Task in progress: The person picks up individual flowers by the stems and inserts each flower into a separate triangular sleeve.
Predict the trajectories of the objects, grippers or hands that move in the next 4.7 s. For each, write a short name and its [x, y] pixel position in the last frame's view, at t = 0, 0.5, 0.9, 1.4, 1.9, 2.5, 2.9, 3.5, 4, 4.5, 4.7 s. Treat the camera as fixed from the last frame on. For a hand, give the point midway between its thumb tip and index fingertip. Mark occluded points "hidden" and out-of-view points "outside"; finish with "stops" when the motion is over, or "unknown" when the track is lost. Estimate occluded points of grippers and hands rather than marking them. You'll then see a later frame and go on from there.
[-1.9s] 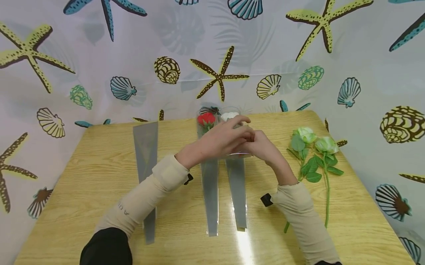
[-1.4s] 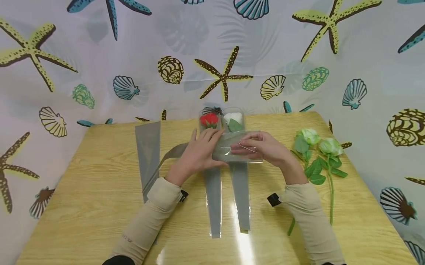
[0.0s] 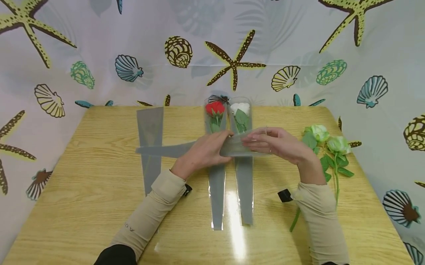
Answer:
pale green rose: [314, 153] [314, 153] [314, 153] [314, 153] [312, 172] [313, 152] [349, 134] [384, 129] [379, 128] [357, 126] [337, 124]
right hand: [250, 137] [266, 132] [292, 125] [317, 144] [310, 152] [313, 131] [353, 114] [404, 113] [399, 112] [366, 108] [338, 106]

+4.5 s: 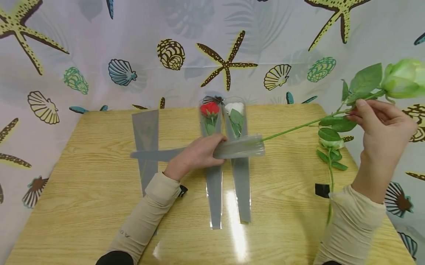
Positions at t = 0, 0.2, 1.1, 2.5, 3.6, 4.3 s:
pale green rose: [335, 116] [315, 114] [294, 115] [264, 121] [242, 128] [238, 130]
left hand: [226, 150] [227, 148] [227, 145] [230, 141] [224, 136] [224, 135]
right hand: [353, 102] [327, 102] [305, 102] [276, 109] [259, 117] [254, 122]

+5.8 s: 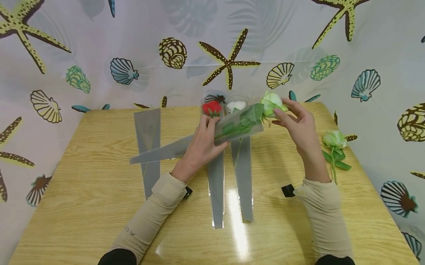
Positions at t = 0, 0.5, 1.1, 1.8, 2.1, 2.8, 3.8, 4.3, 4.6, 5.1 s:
grey triangular plastic sleeve: [204, 138] [204, 137] [203, 136] [202, 136] [202, 136] [201, 135] [198, 138] [198, 138] [200, 135] [210, 130]
pale green rose: [234, 128] [232, 128] [227, 128] [224, 127] [221, 128] [219, 128] [214, 131] [215, 131] [217, 127] [227, 121]
left hand: [225, 130] [223, 130] [223, 129] [220, 128] [221, 129] [219, 127] [221, 128] [220, 128] [220, 124] [234, 121]
right hand: [275, 106] [272, 108] [266, 110] [263, 111] [260, 113] [259, 112] [244, 122] [251, 117] [261, 117] [244, 117]

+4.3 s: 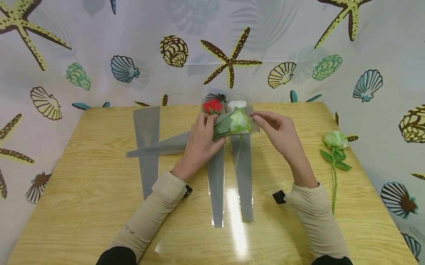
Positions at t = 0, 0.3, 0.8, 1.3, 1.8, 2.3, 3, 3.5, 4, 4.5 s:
grey triangular plastic sleeve: [199, 137] [201, 134] [211, 129] [221, 125] [199, 129] [185, 156] [184, 159] stops
pale green rose: [216, 130] [219, 126] [228, 121] [236, 117] [213, 110] [187, 135] [183, 133] stops
grey triangular plastic sleeve: [149, 162] [149, 162] [149, 162] [149, 162] [149, 162] [149, 162] [149, 162] [147, 164] [152, 170] [167, 168]
left hand: [221, 127] [221, 123] [235, 121] [226, 122] [206, 115] [184, 133] [169, 130] [156, 128] [156, 134] [194, 126]
right hand: [252, 117] [263, 117] [245, 116] [256, 111] [252, 113] [253, 115] [250, 117] [243, 119] [213, 125] [204, 122]

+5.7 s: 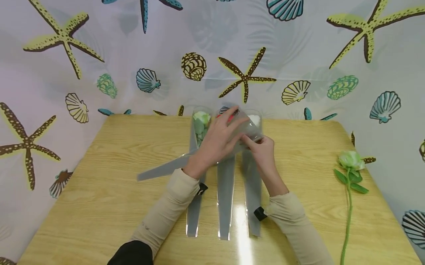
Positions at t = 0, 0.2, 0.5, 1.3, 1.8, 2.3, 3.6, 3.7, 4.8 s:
grey triangular plastic sleeve: [203, 155] [206, 160] [208, 162] [208, 165] [203, 166] [207, 160] [218, 157] stops
left hand: [245, 127] [238, 125] [233, 127] [232, 135] [240, 141] [247, 143] [244, 155] stops
right hand: [243, 137] [239, 140] [239, 144] [233, 131] [236, 143] [246, 143] [252, 146] [252, 145] [263, 144]

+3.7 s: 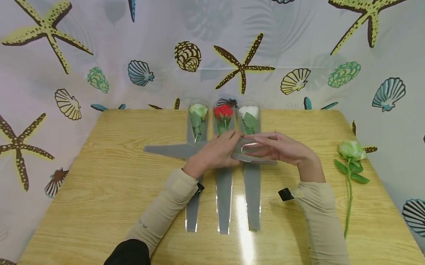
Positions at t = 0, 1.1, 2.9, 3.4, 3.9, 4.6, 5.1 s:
pale green rose: [350, 184] [350, 184] [350, 184] [350, 181] [348, 163] [362, 142] [375, 123]
left hand: [243, 149] [241, 147] [236, 141] [236, 140] [235, 141] [235, 148] [237, 149]
right hand: [250, 139] [261, 138] unknown

